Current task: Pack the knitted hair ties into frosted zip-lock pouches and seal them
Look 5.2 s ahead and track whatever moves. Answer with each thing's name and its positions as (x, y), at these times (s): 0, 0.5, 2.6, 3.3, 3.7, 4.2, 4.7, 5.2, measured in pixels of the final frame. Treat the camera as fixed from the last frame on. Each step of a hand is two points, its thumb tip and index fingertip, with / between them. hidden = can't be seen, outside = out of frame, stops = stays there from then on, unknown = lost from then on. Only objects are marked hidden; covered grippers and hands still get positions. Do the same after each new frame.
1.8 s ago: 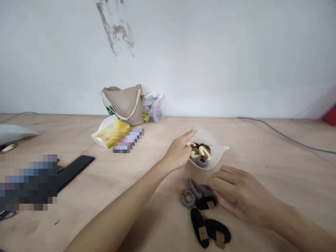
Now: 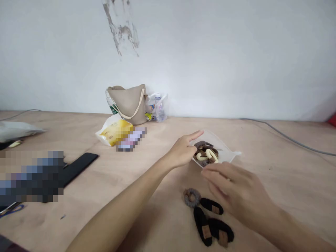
frosted zip-lock pouch: (213, 149) (213, 152) (213, 156) (218, 162) (220, 178) (195, 166) (229, 168) (229, 205)
grey knitted hair tie: (192, 197) (187, 185) hidden hidden hidden hidden hidden hidden
black knitted hair tie: (220, 231) (220, 231) (213, 220) hidden hidden hidden hidden hidden
left hand: (194, 150)/(205, 131) (192, 151)/(204, 132) (191, 152)/(205, 133) (198, 170)/(193, 161) (189, 152)/(180, 147) (268, 171)/(267, 172) (184, 166)/(184, 165) (243, 214)/(223, 171)
right hand: (209, 177)/(202, 176) (192, 199)/(191, 206) (208, 227)/(199, 222) (250, 154)/(248, 142) (259, 157)/(254, 150) (267, 171)/(260, 168) (287, 176)/(276, 174) (215, 206)/(213, 175)

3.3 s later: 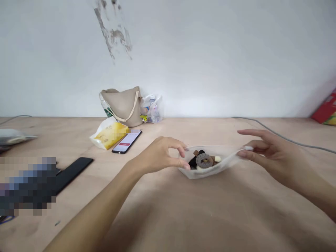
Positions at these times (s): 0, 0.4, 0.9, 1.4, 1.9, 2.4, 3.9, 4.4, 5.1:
frosted zip-lock pouch: (210, 161) (212, 176) (189, 166) (221, 167) (222, 201) (218, 204) (219, 192) (208, 189) (208, 183)
left hand: (191, 170)/(186, 161) (183, 152)/(174, 148) (254, 167)/(253, 168) (178, 166)/(179, 165) (234, 209)/(216, 169) (228, 233)/(203, 172) (179, 205)/(181, 211) (169, 198)/(175, 207) (188, 173)/(183, 181)
right hand: (239, 151)/(238, 140) (248, 154)/(244, 148) (253, 166)/(248, 165) (272, 170)/(263, 169) (210, 204)/(207, 174) (219, 232)/(224, 176) (193, 217)/(184, 213) (243, 229)/(226, 222) (232, 180)/(226, 176)

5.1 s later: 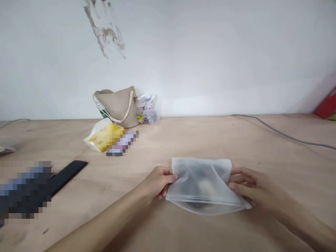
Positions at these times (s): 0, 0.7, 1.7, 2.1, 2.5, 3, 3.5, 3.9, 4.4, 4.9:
frosted zip-lock pouch: (204, 185) (203, 172) (198, 144) (207, 153) (217, 161) (201, 154) (197, 155) (198, 157) (205, 156) (207, 156)
olive knitted hair tie: hidden hidden (248, 218) (248, 218) (248, 218) (248, 218) (248, 218) (248, 218) (248, 218) (256, 190)
left hand: (182, 176)/(177, 183) (174, 172)/(178, 163) (175, 148)/(180, 146) (181, 154)/(186, 152) (184, 159)/(188, 158) (187, 157)/(173, 142) (186, 162)/(191, 162) (184, 158)/(187, 153) (184, 161)/(186, 164) (183, 161)/(195, 155)
right hand: (230, 182)/(224, 177) (238, 181)/(230, 180) (209, 160)/(200, 160) (220, 173)/(212, 175) (230, 185)/(219, 182) (225, 161)/(225, 159) (212, 161)/(210, 161) (208, 161)/(209, 169) (258, 213)/(248, 197) (266, 207)/(254, 194)

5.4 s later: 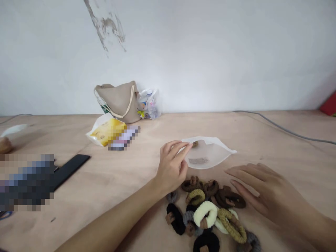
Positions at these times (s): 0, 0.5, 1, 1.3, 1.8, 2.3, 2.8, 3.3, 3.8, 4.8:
frosted zip-lock pouch: (207, 152) (206, 153) (208, 156) (207, 156) (206, 157) (201, 156) (199, 150) (199, 152) (202, 152) (201, 155)
brown knitted hair tie: (233, 199) (239, 196) (194, 151) (194, 151) hidden hidden hidden hidden hidden hidden
brown knitted hair tie: (223, 200) (223, 200) (223, 200) (229, 192) (195, 155) hidden hidden hidden hidden hidden
brown knitted hair tie: (211, 188) (211, 188) (211, 188) (211, 188) (211, 188) (202, 154) (194, 147) hidden hidden hidden
brown knitted hair tie: (191, 185) (191, 185) (191, 185) (191, 185) (191, 185) (191, 185) (189, 182) (195, 153) hidden hidden
cream knitted hair tie: (205, 214) (205, 214) (205, 214) (205, 214) (205, 214) (205, 214) (205, 214) (205, 214) (209, 184) (185, 162)
olive knitted hair tie: (232, 225) (232, 225) (232, 225) (232, 225) (232, 225) (232, 225) (232, 225) (232, 225) (232, 225) (220, 209)
left hand: (182, 159)/(196, 145) (185, 160)/(199, 151) (182, 163)/(198, 144) (181, 163)/(194, 143) (182, 165)/(196, 144) (182, 164)/(194, 142) (176, 158)/(188, 137) (176, 158)/(189, 139) (176, 159)/(189, 140) (179, 162)/(193, 141)
right hand: (238, 183)/(225, 175) (250, 199)/(241, 197) (225, 173)/(217, 165) (244, 201)/(230, 196) (220, 177)/(208, 174) (222, 176)/(215, 180) (204, 190)/(195, 193) (228, 224)/(219, 218) (214, 186)/(212, 184) (242, 226)/(222, 215)

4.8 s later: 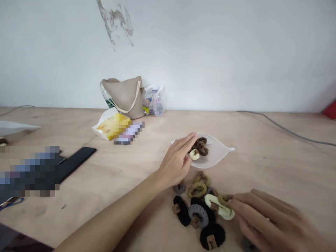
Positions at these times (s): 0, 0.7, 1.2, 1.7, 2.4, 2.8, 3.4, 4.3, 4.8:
grey knitted hair tie: (179, 188) (179, 188) (179, 188) (179, 188) (179, 188) (179, 188) (179, 188) (179, 188) (191, 189)
black knitted hair tie: (181, 211) (181, 211) (181, 211) (181, 211) (179, 201) (202, 211) stops
olive knitted hair tie: (226, 200) (196, 151) (196, 151) hidden hidden hidden hidden hidden hidden
olive knitted hair tie: (197, 190) (193, 187) (205, 142) (205, 142) (205, 142) hidden hidden hidden hidden
olive knitted hair tie: (202, 178) (201, 182) (200, 184) (198, 150) (198, 150) hidden hidden hidden hidden
left hand: (186, 156)/(200, 136) (185, 155)/(199, 135) (184, 154)/(199, 135) (186, 155)/(199, 136) (181, 150)/(195, 132) (184, 151)/(200, 137) (184, 153)/(201, 136) (183, 153)/(197, 136) (181, 153)/(197, 137)
right hand: (247, 215)/(227, 205) (206, 185)/(197, 186) (204, 190)/(196, 193) (216, 175)/(203, 171) (171, 229)/(168, 199) (234, 208)/(217, 185) unknown

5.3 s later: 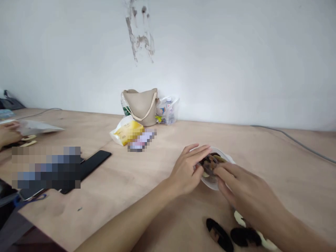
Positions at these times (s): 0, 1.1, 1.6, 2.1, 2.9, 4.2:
frosted zip-lock pouch: (218, 165) (222, 170) (226, 170) (223, 166) (225, 170) (225, 171)
black knitted hair tie: (246, 237) (246, 237) (246, 237) (246, 237) (246, 237) (237, 190)
cream knitted hair tie: (240, 218) (240, 218) (235, 210) hidden hidden hidden
cream knitted hair tie: (268, 242) (268, 242) (268, 242) (268, 242) (254, 211) hidden
right hand: (223, 184)/(215, 185) (243, 189)/(233, 178) (235, 211)/(231, 213) (222, 174)/(209, 167) (281, 233)/(256, 219) (244, 208)/(226, 202)

